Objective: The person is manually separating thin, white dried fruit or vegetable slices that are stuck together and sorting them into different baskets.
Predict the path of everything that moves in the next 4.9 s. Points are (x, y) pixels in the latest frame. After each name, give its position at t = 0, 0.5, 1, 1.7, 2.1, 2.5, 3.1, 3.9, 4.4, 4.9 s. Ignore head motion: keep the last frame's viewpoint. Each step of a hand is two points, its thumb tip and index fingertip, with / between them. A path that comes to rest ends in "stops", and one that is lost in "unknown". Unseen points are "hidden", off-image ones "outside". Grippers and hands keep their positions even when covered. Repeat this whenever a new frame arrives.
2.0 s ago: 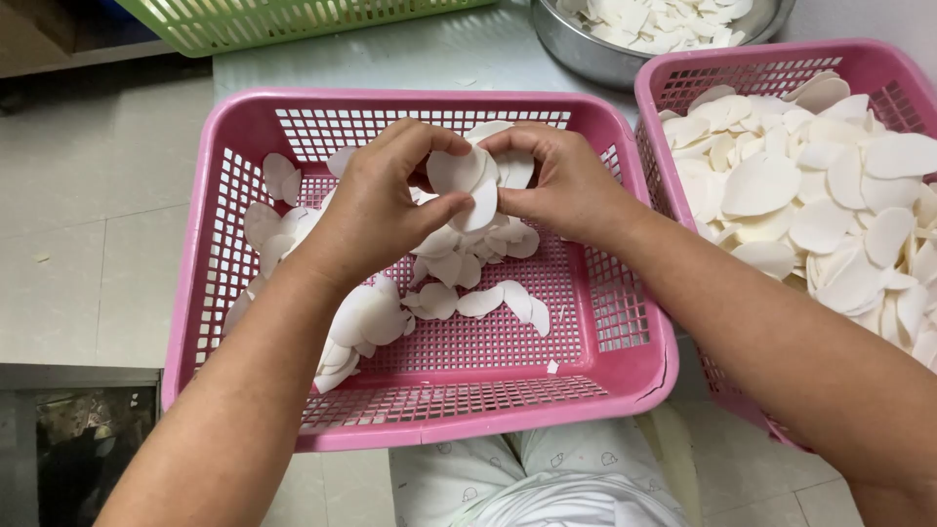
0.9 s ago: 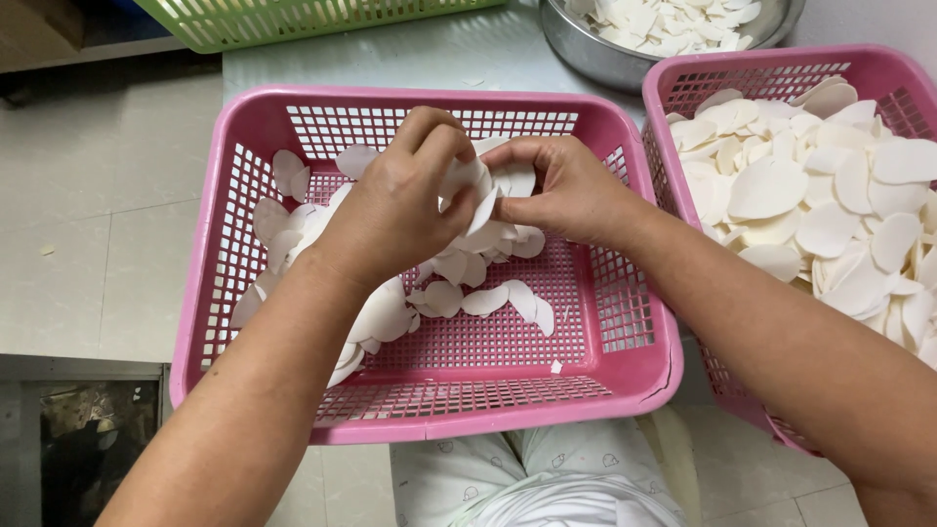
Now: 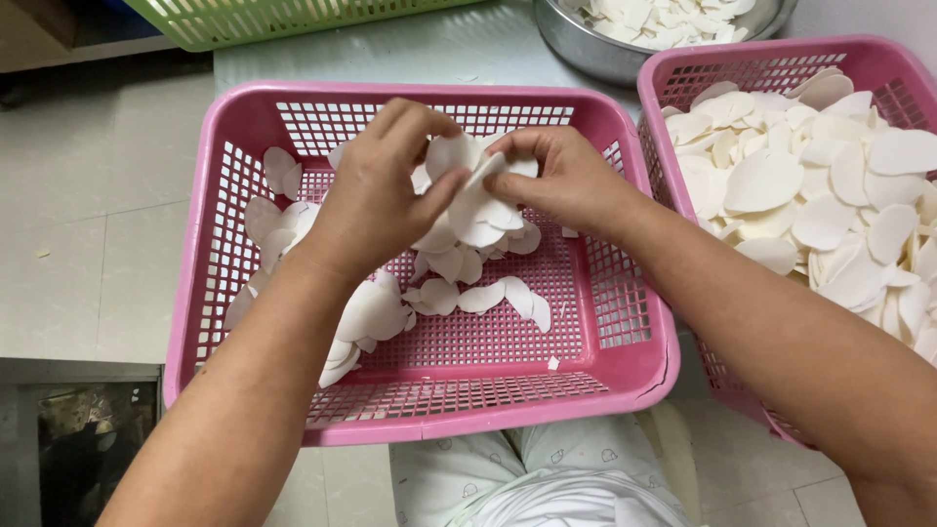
bunch of white slices: (477, 187) (493, 148) (483, 171) (494, 148) (822, 101) (824, 130) outside outside (917, 186) hidden
white slice fragment: hidden hidden hidden (407, 110) (434, 118) (533, 125) hidden hidden hidden hidden
left hand: (458, 170)/(454, 134) (423, 237)/(419, 193) (437, 167)/(445, 137) (393, 116)/(399, 108) (428, 124)/(424, 137) (529, 131)/(540, 118) outside outside/(925, 181) outside (436, 137)/(448, 145)
right hand: (486, 187)/(478, 167) (511, 146)/(493, 145) (499, 156)/(475, 146) (518, 142)/(496, 134) (864, 71)/(820, 81) (888, 112)/(848, 111) outside outside/(922, 98) outside/(925, 139) (830, 192)/(833, 132)

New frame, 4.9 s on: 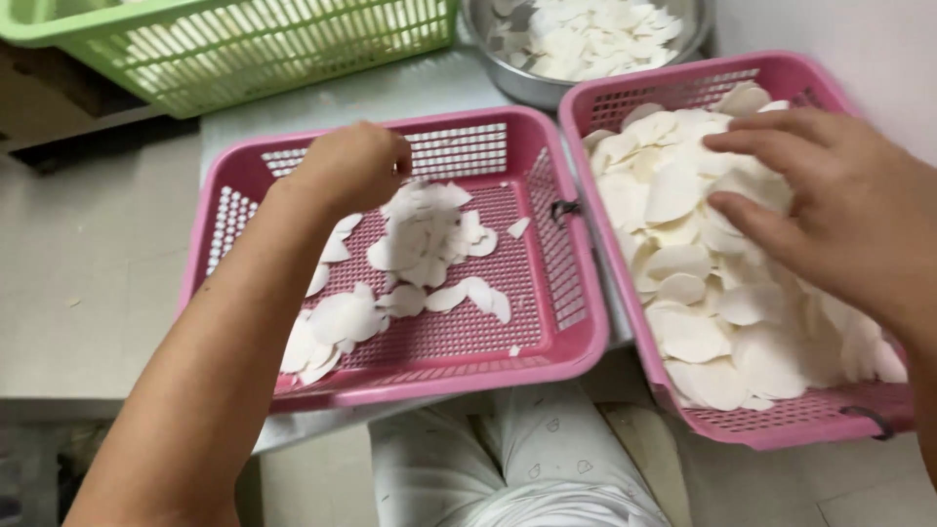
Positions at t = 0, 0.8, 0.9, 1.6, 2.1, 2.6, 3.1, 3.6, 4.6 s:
stack of white oval slices: hidden hidden hidden (369, 222) (367, 210) (376, 212) (380, 208) (375, 195) (366, 195)
left hand: (386, 173)/(400, 179) (284, 228)/(298, 213) (285, 239)/(298, 226) (355, 210)/(359, 196) (346, 210)/(350, 174) (368, 213)/(369, 188) (363, 218)/(360, 190) (356, 202)/(356, 179) (332, 197)/(342, 167)
right hand: (714, 197)/(714, 143) (406, 263)/(390, 246) (408, 261)/(393, 246) (387, 233)/(368, 181) (372, 231)/(373, 195) (372, 224)/(366, 201) (407, 150)/(405, 147) (476, 67)/(464, 40) (402, 190)/(403, 173)

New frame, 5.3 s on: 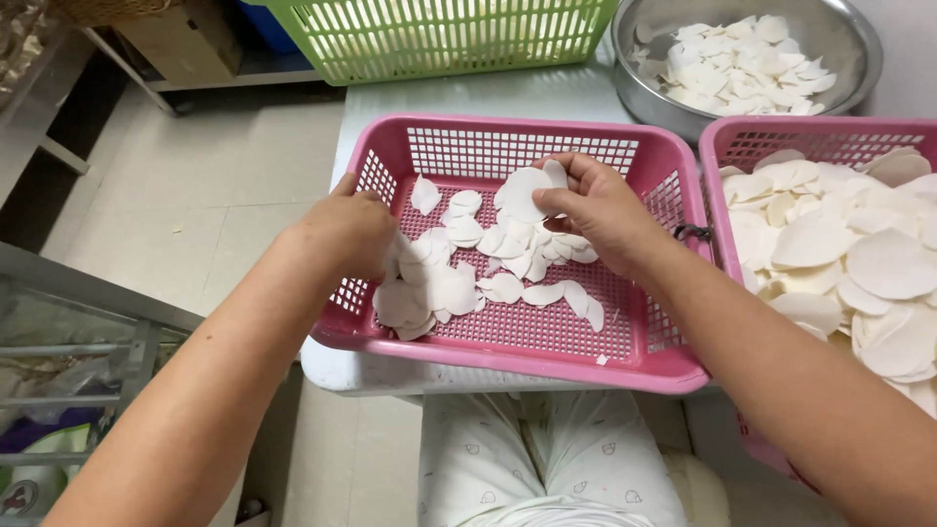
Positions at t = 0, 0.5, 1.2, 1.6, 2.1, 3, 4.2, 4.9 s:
stack of white oval slices: (530, 192) (533, 192) (546, 201) (544, 198) (544, 206) (536, 191) (528, 194) (552, 191)
left hand: (374, 276)/(382, 240) (384, 258)/(390, 258) (395, 238)/(398, 241) (388, 255)/(391, 256) (454, 191)/(459, 178) (400, 241)/(412, 236) (533, 196)/(518, 165) (460, 285)/(438, 240)
right hand: (532, 201)/(534, 166) (535, 198)/(535, 165) (553, 194)/(540, 174) (548, 184)/(538, 171) (536, 194)/(532, 173) (527, 192)/(530, 175) (545, 185)/(527, 173) (541, 179)/(541, 169)

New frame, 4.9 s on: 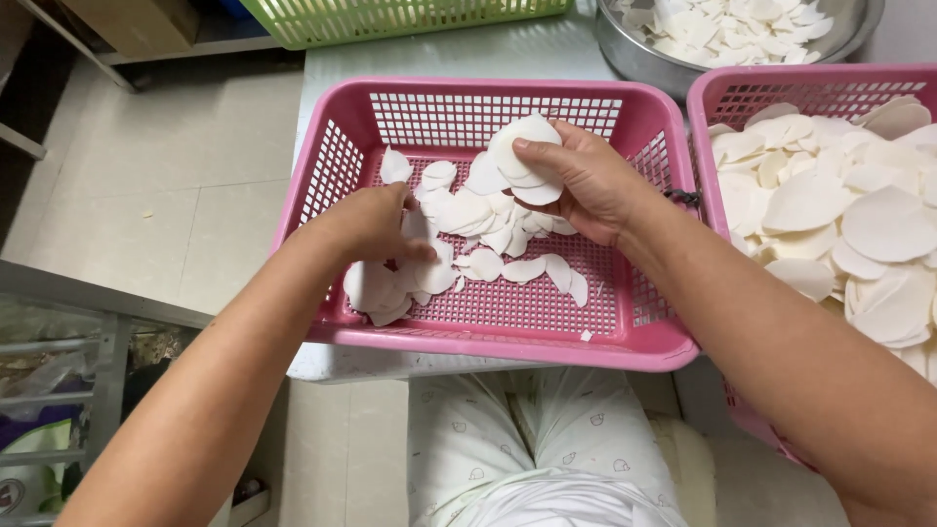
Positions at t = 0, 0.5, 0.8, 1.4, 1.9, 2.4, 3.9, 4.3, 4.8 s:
stack of white oval slices: (524, 158) (523, 160) (525, 165) (525, 167) (536, 149) (552, 139) (913, 247) stops
small clump of white slices: hidden hidden hidden hidden hidden (441, 174) (495, 183) (504, 154) (496, 129)
left hand: (434, 263)/(409, 216) (426, 270)/(427, 238) (431, 164)/(424, 153) (447, 130)/(447, 133) (471, 221)/(482, 179) (449, 175)/(454, 144) (488, 174)/(484, 170) (492, 148)/(488, 132) (472, 119)/(463, 104)
right hand: (512, 146)/(513, 134) (511, 150)/(514, 137) (517, 170)/(516, 145) (521, 144)/(512, 140) (530, 140)/(536, 121) (539, 130)/(549, 113) outside (535, 157)/(514, 117) (551, 139)/(535, 117)

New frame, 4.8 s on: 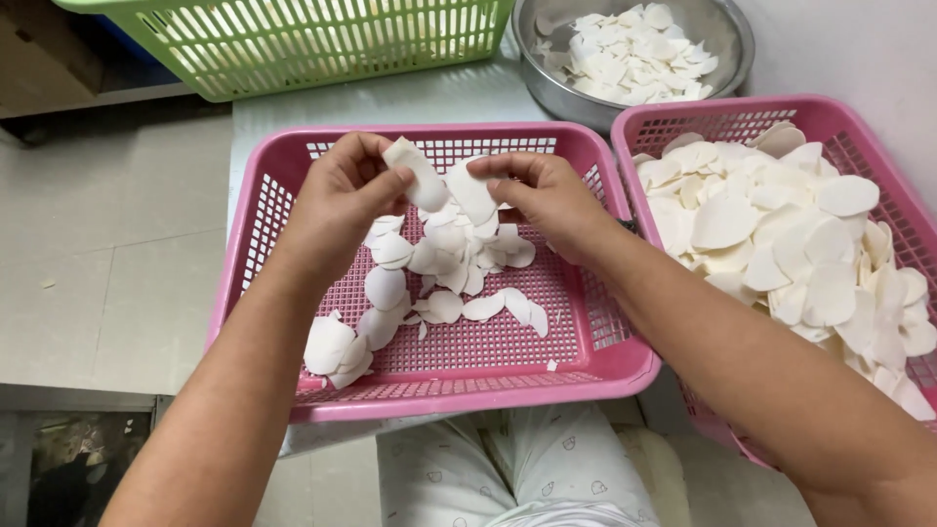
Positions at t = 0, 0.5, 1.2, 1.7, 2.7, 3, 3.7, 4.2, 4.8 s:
small clump of white slices: (436, 181) (458, 211) (465, 236) (468, 236) (469, 182) (466, 182) (470, 175) (446, 167) (437, 183)
left hand: (412, 175)/(401, 160) (444, 207)/(449, 191) (445, 211)/(449, 203) (452, 215)/(457, 203) (457, 122)/(454, 115) (460, 183)/(451, 157) (431, 181)/(448, 158) (436, 168)/(425, 147) (425, 127)/(452, 152)
right hand: (490, 186)/(472, 165) (460, 209)/(456, 202) (463, 204)/(447, 212) (459, 204)/(445, 208) (489, 177)/(485, 153) (482, 176)/(487, 147) (496, 167)/(500, 137) (493, 169)/(491, 147) (477, 172)/(456, 169)

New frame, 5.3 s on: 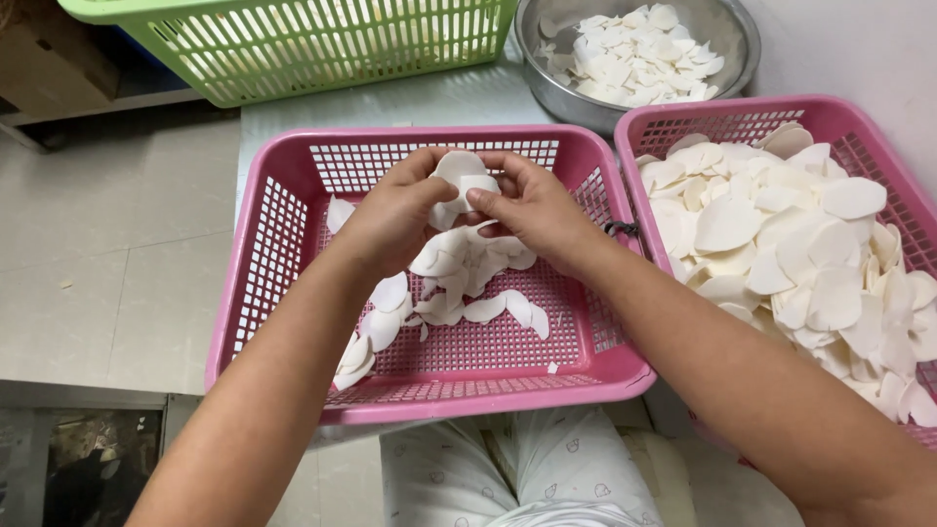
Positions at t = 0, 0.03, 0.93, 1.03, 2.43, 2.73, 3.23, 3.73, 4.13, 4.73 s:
long white slice: hidden hidden hidden hidden (355, 188) (359, 182) (367, 177) (384, 185) (380, 176) (423, 139)
small white slice pieces: hidden hidden hidden hidden (396, 240) (406, 212) (431, 211) (437, 200) (440, 206) (464, 175)
left hand: (450, 191)/(466, 154) (448, 194)/(467, 153) (423, 265)/(441, 248) (418, 263)/(440, 250) (354, 215)/(365, 179) (374, 213)/(369, 191) (375, 199)/(376, 169) (395, 212)/(396, 176) (384, 201)/(384, 173) (392, 218)/(401, 208)

